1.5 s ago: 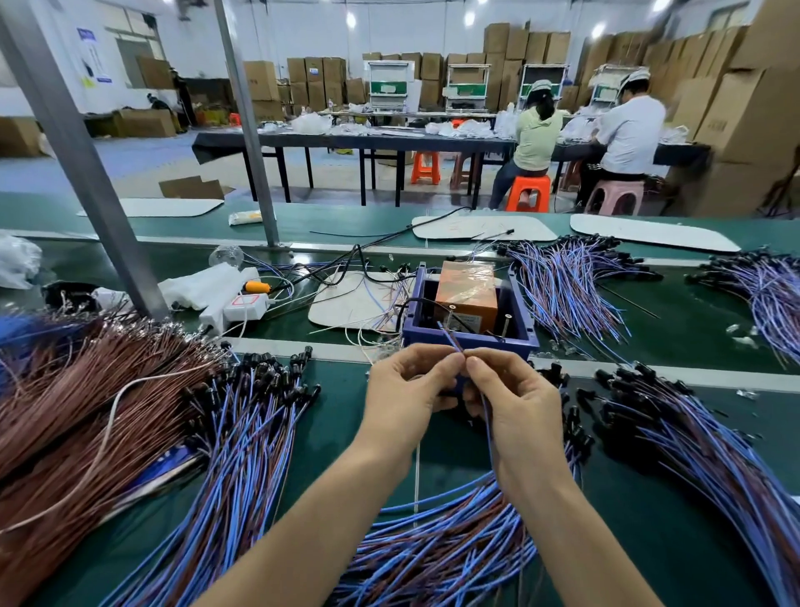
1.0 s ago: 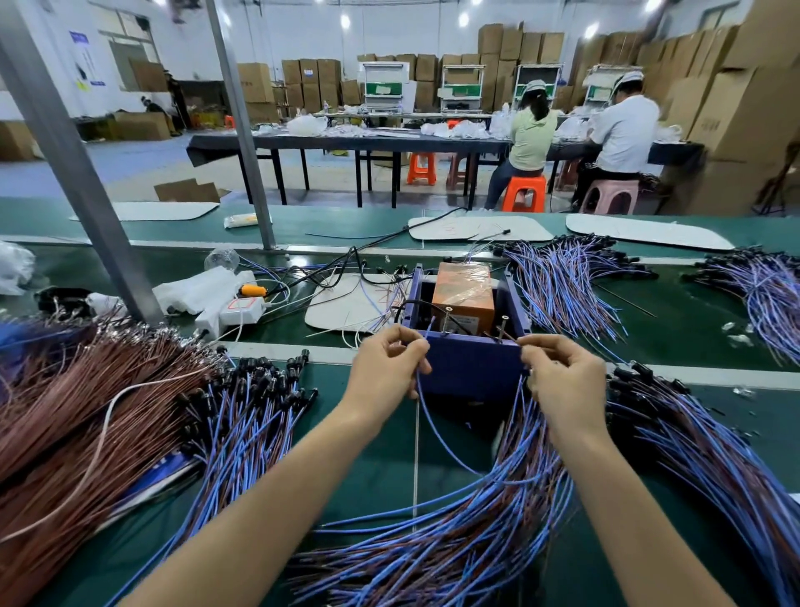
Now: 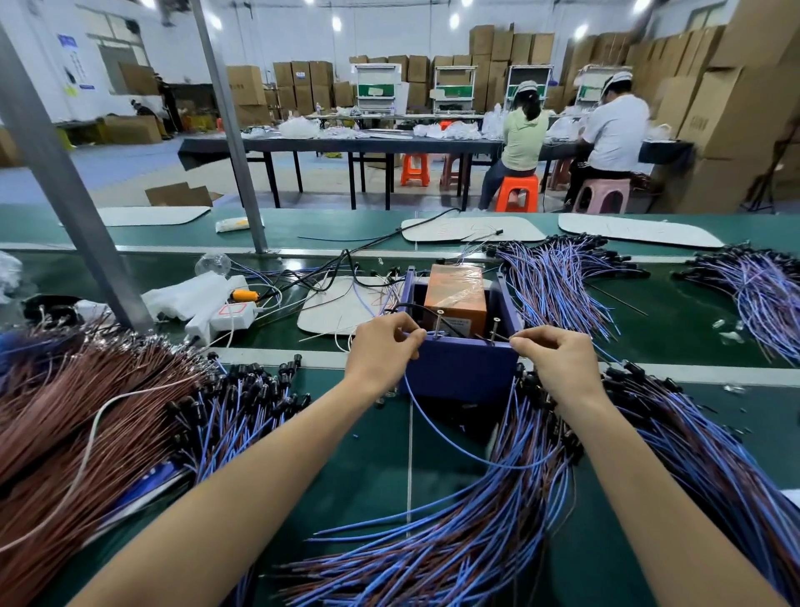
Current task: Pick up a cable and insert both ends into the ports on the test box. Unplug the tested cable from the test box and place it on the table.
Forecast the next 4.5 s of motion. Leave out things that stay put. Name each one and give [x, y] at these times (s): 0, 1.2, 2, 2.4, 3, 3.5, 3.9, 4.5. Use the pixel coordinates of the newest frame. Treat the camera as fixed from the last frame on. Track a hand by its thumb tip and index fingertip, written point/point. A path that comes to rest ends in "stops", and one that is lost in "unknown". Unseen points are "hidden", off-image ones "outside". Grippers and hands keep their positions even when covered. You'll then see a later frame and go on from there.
blue and brown cable with black socket: [470, 456] [423, 443] hidden hidden hidden hidden hidden hidden
blue and brown cable with black socket: hidden hidden hidden hidden [497, 414] [553, 353] [496, 420] [485, 454]
left hand: [422, 328]/[421, 338] [393, 412]/[403, 409] [297, 467]/[307, 424] [281, 416]/[278, 405] [427, 489]/[452, 488] [423, 370]/[439, 337] [443, 341]/[453, 346] [422, 339]/[424, 355]
right hand: [508, 339]/[510, 340] [433, 476]/[433, 467] [559, 478]/[529, 451] [527, 476]/[503, 470] [509, 291]/[471, 296] [578, 265]/[547, 261] [457, 356]/[439, 368] [512, 333]/[512, 337]

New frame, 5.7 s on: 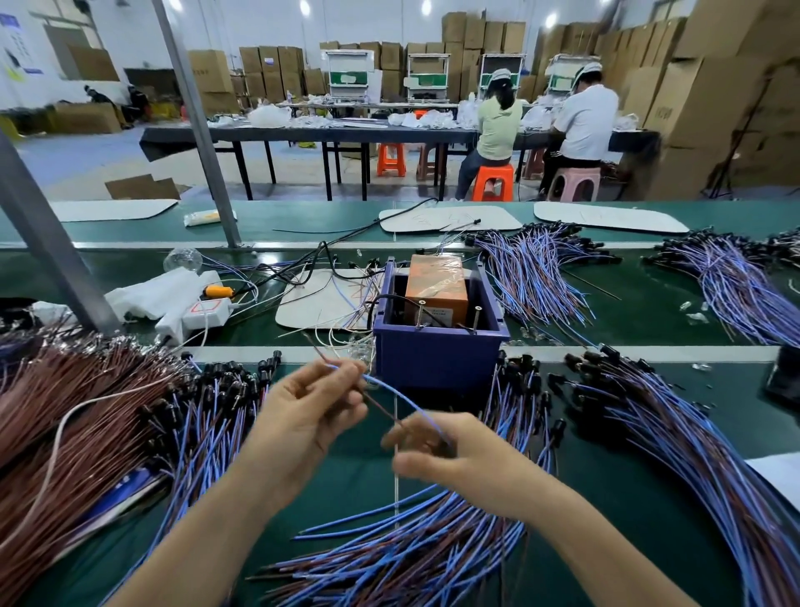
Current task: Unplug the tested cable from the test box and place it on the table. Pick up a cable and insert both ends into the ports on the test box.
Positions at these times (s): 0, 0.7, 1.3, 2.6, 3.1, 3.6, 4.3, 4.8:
blue and brown cable with black socket: hidden hidden hidden hidden hidden [453, 390] [462, 461] [466, 427]
left hand: [355, 378]/[365, 372] [257, 449]/[260, 436] [271, 441]/[252, 435] unknown
right hand: [389, 457]/[387, 456] [530, 401]/[496, 386] [445, 430]/[416, 433] unknown

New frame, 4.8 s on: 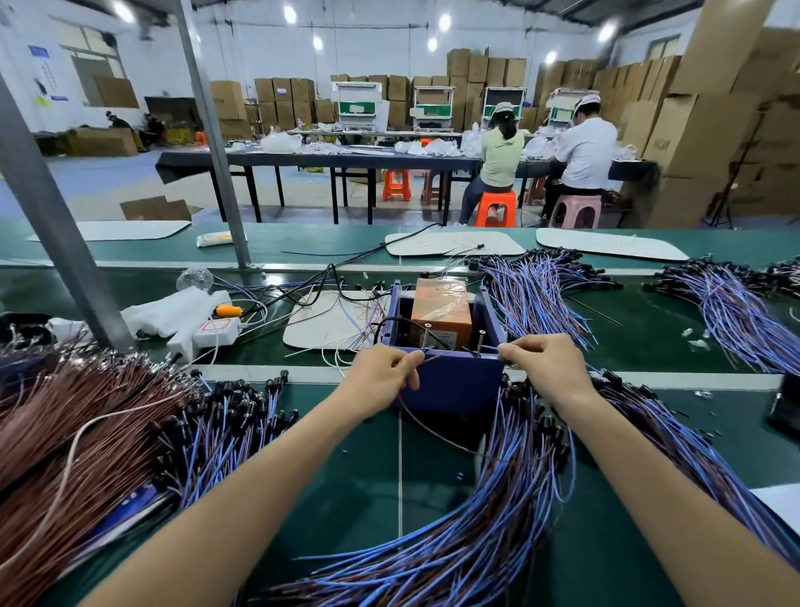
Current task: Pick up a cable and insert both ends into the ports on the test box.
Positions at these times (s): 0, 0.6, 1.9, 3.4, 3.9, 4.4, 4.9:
blue and brown cable with black socket: hidden hidden hidden [435, 412] [447, 397] [471, 446] [471, 469]
left hand: [419, 347]/[417, 388] [396, 342]/[387, 372] [253, 467]/[285, 456] [336, 451]/[339, 463] [321, 353]/[329, 352] [443, 374]/[449, 362] [425, 358]/[432, 367]
right hand: [497, 345]/[496, 355] [489, 346]/[491, 354] [378, 535]/[371, 542] [567, 359]/[556, 361] [562, 377]/[554, 370] [444, 386]/[441, 359] [487, 370]/[480, 369]

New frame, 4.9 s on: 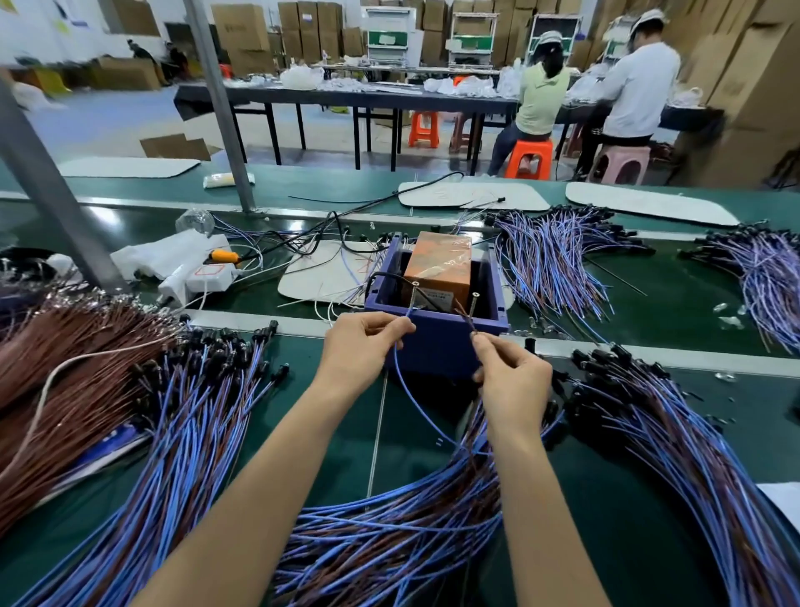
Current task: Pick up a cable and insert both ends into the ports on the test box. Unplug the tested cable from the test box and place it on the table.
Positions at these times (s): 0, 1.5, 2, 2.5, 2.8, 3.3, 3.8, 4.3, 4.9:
blue and brown cable with black socket: hidden hidden [311, 331] [461, 396] [594, 289] [432, 369] [442, 449] [435, 460] [435, 458]
left hand: [409, 319]/[416, 330] [263, 388]/[267, 372] [324, 331]/[332, 303] [415, 548]/[420, 552] [381, 367]/[418, 322] [412, 354]/[432, 329] [428, 348]/[433, 355] [401, 314]/[413, 327] [393, 307]/[404, 326]
right hand: [477, 337]/[470, 335] [360, 456]/[360, 466] [360, 374]/[308, 432] [528, 274]/[491, 269] [686, 170]/[626, 162] [407, 363]/[390, 405] [424, 363]/[418, 366] [486, 315]/[482, 325] [493, 310]/[491, 320]

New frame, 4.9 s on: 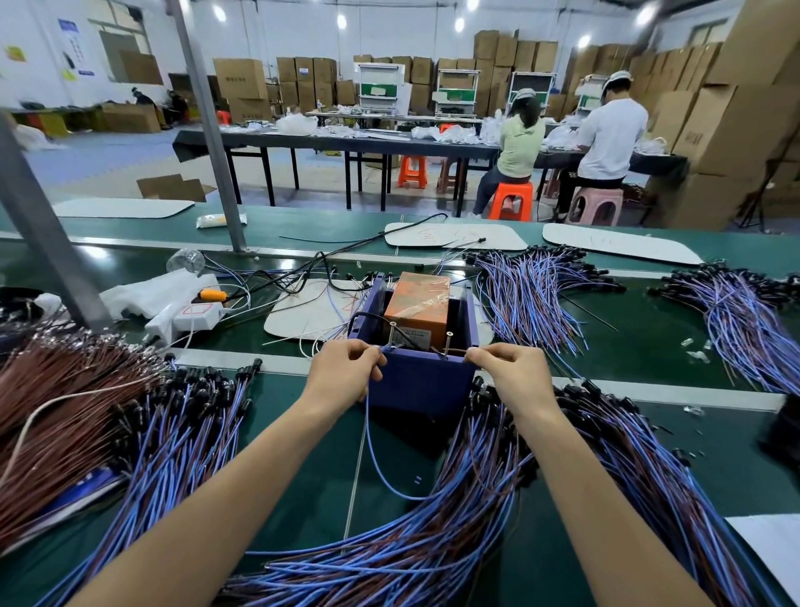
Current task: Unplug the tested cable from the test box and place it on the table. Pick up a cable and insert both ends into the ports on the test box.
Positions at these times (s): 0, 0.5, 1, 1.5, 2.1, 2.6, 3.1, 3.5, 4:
blue and brown cable with black socket: [412, 497] [415, 496] [410, 501] [347, 442] hidden hidden hidden hidden hidden
blue and brown cable with black socket: hidden hidden hidden hidden hidden hidden [318, 395] [477, 397] [416, 433]
left hand: [373, 345]/[383, 364] [372, 345]/[380, 364] [382, 350]/[391, 361] [279, 389]/[296, 380] [202, 540]/[214, 544] [215, 415]/[199, 386] [373, 335]/[374, 319] [351, 563]/[347, 564] [414, 325]/[423, 297]
right hand: [467, 348]/[465, 358] [469, 344]/[467, 354] [454, 340]/[451, 350] [395, 492]/[386, 493] [466, 456]/[437, 428] [381, 451]/[363, 438] [310, 352]/[266, 370] [567, 299]/[525, 291] [440, 326]/[401, 360]

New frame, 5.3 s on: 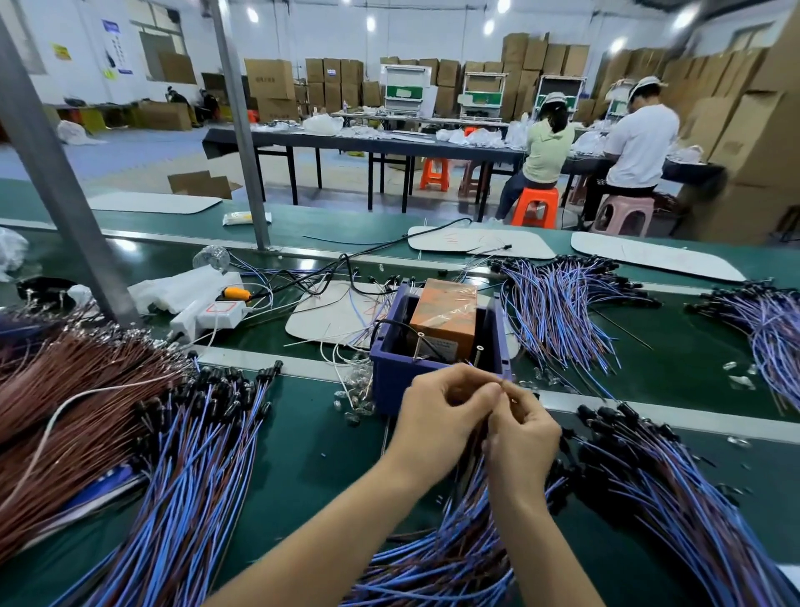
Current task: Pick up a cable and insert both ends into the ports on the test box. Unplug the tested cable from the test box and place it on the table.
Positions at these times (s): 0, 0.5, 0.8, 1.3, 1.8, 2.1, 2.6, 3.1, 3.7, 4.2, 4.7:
blue and brown cable with black socket: [472, 453] [458, 469] [456, 472] [450, 479] [448, 486] [443, 491] [436, 496] [339, 425] [348, 454] [330, 502] [330, 502]
blue and brown cable with black socket: hidden hidden hidden hidden hidden hidden hidden hidden hidden [226, 383] [485, 439]
left hand: [494, 389]/[503, 388] [394, 362]/[399, 372] [392, 358]/[395, 369] [390, 359]/[392, 371] [401, 364]/[401, 374] [404, 366]/[405, 377] [407, 373]/[408, 384] [285, 349]/[291, 349] [135, 357]/[152, 361] [252, 338]/[253, 317] [365, 575]/[393, 579]
right hand: [493, 389]/[483, 384] [515, 364]/[513, 370] [503, 363]/[498, 367] [501, 368]/[496, 371] [502, 371]/[496, 374] [498, 376]/[492, 379] [500, 381]/[495, 385] [364, 502]/[371, 511] [490, 452]/[469, 433] [387, 455]/[362, 488] [552, 315]/[526, 333]

